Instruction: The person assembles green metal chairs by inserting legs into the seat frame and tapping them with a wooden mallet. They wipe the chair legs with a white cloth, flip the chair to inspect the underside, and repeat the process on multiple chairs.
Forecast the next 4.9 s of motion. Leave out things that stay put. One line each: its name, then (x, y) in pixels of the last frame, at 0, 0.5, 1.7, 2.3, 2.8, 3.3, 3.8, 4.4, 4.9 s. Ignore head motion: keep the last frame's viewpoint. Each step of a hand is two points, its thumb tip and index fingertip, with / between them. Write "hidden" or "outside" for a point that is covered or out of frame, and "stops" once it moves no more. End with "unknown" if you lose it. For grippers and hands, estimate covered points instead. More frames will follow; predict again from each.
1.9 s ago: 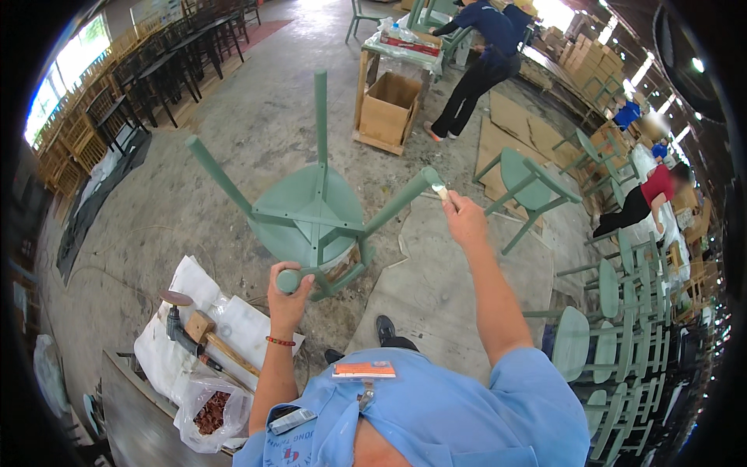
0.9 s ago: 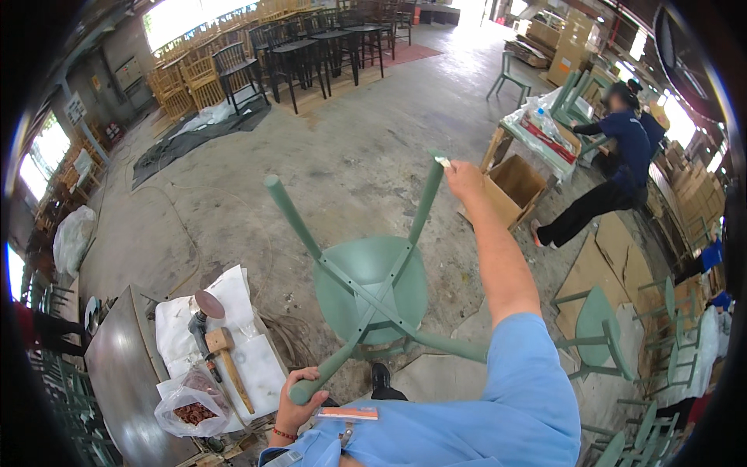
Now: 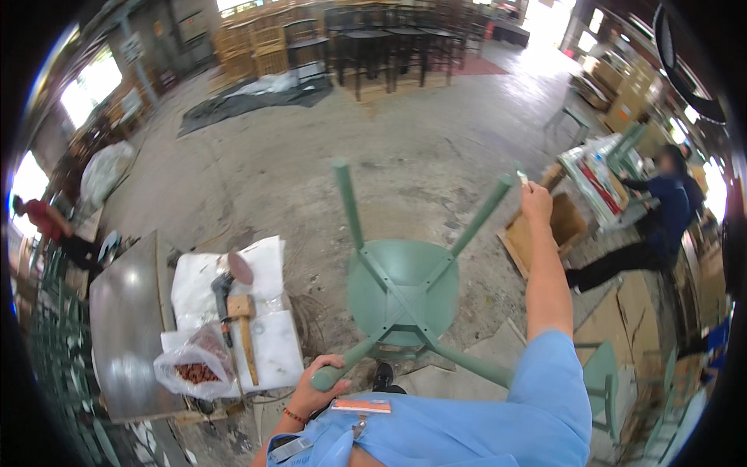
small paintbrush with wooden handle: (523, 179) (354, 159) (302, 217) (229, 397) (215, 407) (215, 407) (199, 418) hidden hidden
wooden mallet: (244, 327) (244, 327) (244, 327) (244, 327) (244, 327) (260, 303) (251, 317) (272, 367) (291, 372)
left hand: (351, 384)/(340, 365) (356, 382)/(345, 365) (302, 348)/(306, 340) (235, 398)/(240, 393) (216, 416)/(221, 416) (216, 414)/(220, 416) (212, 368)/(211, 355) (208, 364)/(213, 358) (220, 378)/(228, 365)
right hand: (519, 182)/(522, 183) (360, 164)/(366, 163) (312, 225)/(311, 216) (283, 339)/(264, 328) (245, 319)/(244, 311) (281, 349)/(289, 348) (259, 358)/(265, 357) (280, 427)/(284, 416) (327, 447)/(324, 426)

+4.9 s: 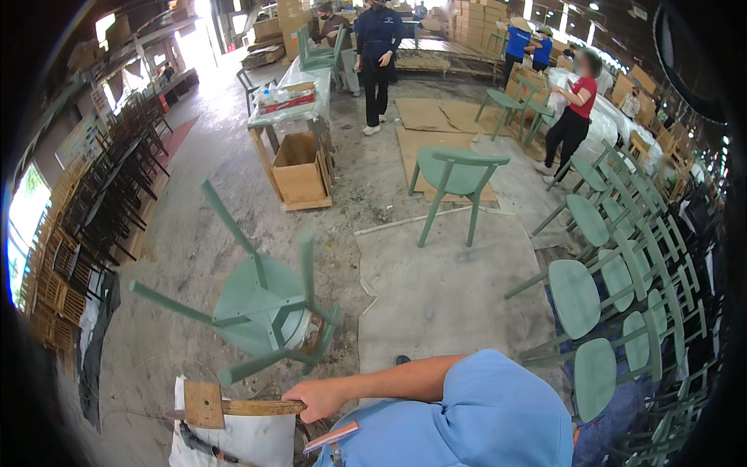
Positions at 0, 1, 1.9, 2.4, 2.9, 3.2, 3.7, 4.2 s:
wooden mallet: (230, 406) (278, 321) (308, 323) (386, 210) (360, 225) (344, 216) (334, 219) (371, 217)
left hand: outside (324, 315)/(332, 314) (358, 315)/(359, 322) (295, 238)/(299, 234) (303, 237)/(307, 232) (304, 237)/(308, 231) (310, 239)/(309, 232) (325, 258)/(304, 246)
right hand: (306, 417)/(290, 411) (340, 329)/(333, 318) (367, 312)/(358, 301) (404, 262)/(400, 254) (396, 261)/(385, 249) (387, 242)/(379, 224) (384, 225)/(371, 205) (406, 224)/(395, 210)

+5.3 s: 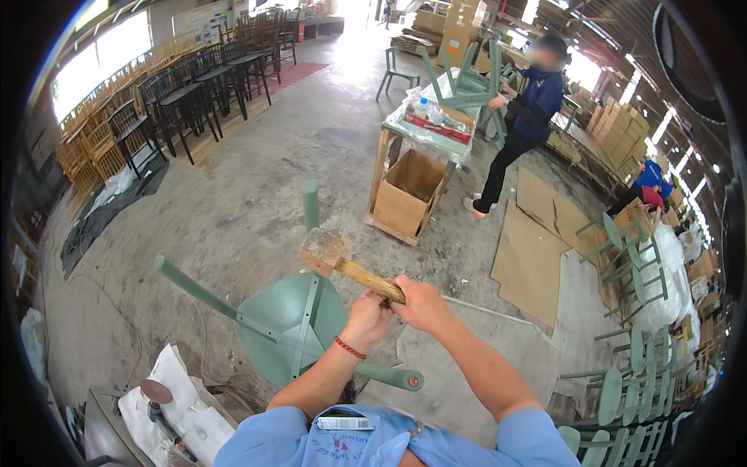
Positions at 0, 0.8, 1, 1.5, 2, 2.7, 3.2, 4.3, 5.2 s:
wooden mallet: (344, 266) (351, 214) (381, 194) (356, 184) (360, 188) (325, 121) (364, 148) (460, 302) (202, 278)
small brown chair foot glide: (384, 304) (374, 264) (373, 251) (298, 188) (314, 183) (315, 185) (319, 187) hidden hidden
small brown chair foot glide: hidden hidden hidden hidden hidden hidden hidden (346, 362) (174, 242)
left hand: (385, 288)/(393, 281) (372, 267)/(378, 262) (372, 255)/(374, 246) (305, 193)/(305, 191) (311, 183)/(318, 183) (312, 186)/(317, 182) (309, 209)/(303, 201) (351, 394)/(356, 367) (166, 247)/(176, 242)
right hand: (392, 304)/(396, 286) (380, 264)/(387, 251) (379, 248)/(383, 245) (362, 226)/(366, 231) (374, 231)/(375, 214) (363, 162)/(370, 141) (389, 209)/(394, 194) (370, 398)/(385, 379) (221, 324)/(231, 334)

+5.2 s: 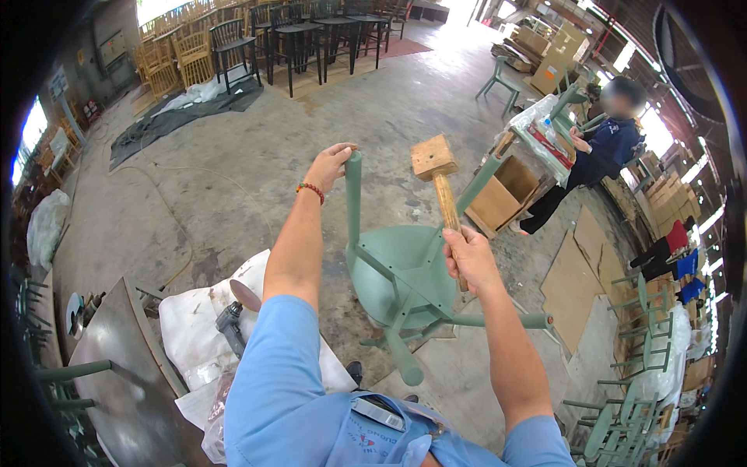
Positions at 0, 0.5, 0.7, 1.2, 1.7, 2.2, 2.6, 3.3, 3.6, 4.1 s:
wooden mallet: (441, 184) (396, 160) (378, 154) (390, 148) (480, 318) (461, 361) (482, 350) (554, 356) (448, 397) (472, 389)
small brown chair foot glide: hidden hidden hidden hidden hidden hidden hidden hidden outside (425, 455)
left hand: (351, 147)/(359, 147) (354, 152)/(360, 150) (355, 152)/(359, 149) (366, 176)/(361, 159) (387, 334)/(388, 325) (264, 451)/(260, 446) (256, 411)/(255, 408) (274, 434)/(267, 426) outside (431, 464)/(431, 452)
right hand: (446, 230)/(447, 242) (410, 204)/(413, 205) (399, 186)/(404, 181) (426, 172)/(428, 163) (475, 351)/(480, 356) (461, 390)/(466, 392) (474, 379)/(474, 387) (499, 391)/(494, 380) (422, 437)/(427, 432) (437, 434)/(445, 425)

